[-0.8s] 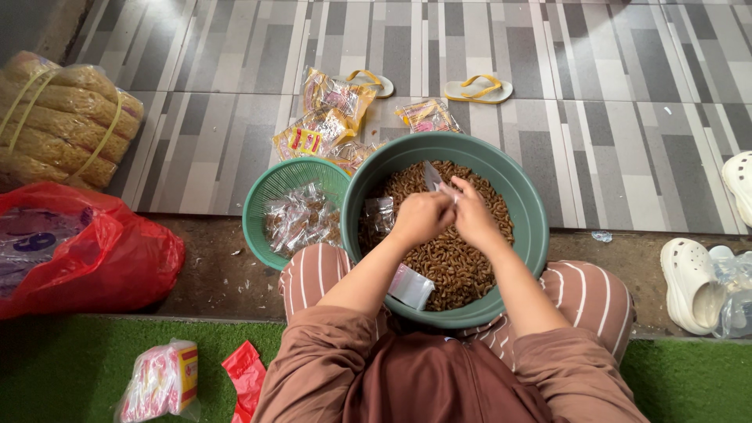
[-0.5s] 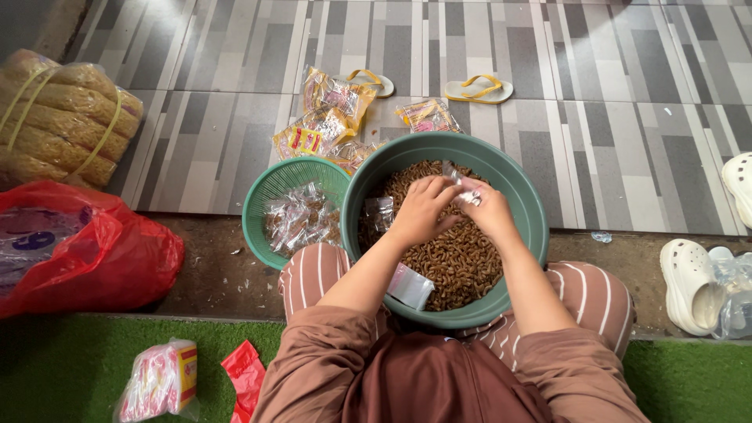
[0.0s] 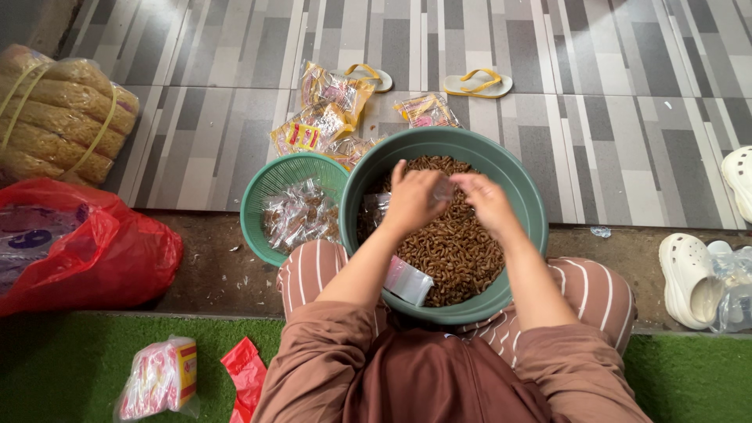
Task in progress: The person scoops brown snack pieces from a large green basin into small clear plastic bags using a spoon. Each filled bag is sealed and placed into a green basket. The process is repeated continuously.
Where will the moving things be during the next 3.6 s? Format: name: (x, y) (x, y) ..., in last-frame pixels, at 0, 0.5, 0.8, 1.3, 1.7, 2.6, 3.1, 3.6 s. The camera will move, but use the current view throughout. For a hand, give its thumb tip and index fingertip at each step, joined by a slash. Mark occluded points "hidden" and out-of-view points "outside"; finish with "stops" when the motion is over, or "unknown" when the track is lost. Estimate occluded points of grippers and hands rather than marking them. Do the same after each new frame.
small clear plastic bag: (442, 189) (413, 164) (414, 164) (416, 165) (419, 166) (425, 196) (438, 200) (423, 186)
metal spoon: hidden hidden hidden (470, 212) (470, 217) (495, 176) (473, 183) (502, 167)
left hand: (444, 200)/(443, 177) (423, 175)/(412, 155) (425, 175)/(415, 155) (426, 177)/(416, 156) (427, 178)/(417, 157) (429, 210)/(426, 185) (444, 214)/(440, 184) (425, 173)/(430, 153)
right hand: (467, 182)/(456, 176) (457, 206)/(458, 198) (452, 215)/(453, 212) (486, 196)/(476, 201) (491, 204)/(477, 207) (533, 164)/(515, 169) (504, 163)/(491, 172) (534, 156)/(518, 162)

